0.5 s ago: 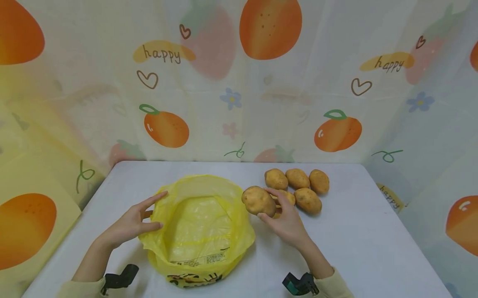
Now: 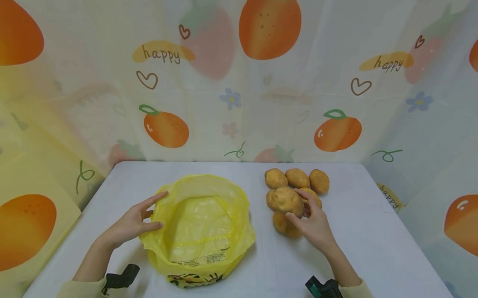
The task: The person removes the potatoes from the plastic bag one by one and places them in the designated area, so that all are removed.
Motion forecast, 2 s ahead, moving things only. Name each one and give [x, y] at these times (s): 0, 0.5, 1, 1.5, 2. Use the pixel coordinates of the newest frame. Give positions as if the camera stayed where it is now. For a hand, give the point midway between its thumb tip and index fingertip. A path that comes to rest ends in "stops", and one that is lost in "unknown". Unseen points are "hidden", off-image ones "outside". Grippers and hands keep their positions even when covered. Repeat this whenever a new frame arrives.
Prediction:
yellow-brown potato: [288, 202] [308, 206] [318, 214] [323, 223] [320, 227]
right hand: [286, 202] [305, 206] [315, 212] [319, 220] [317, 224]

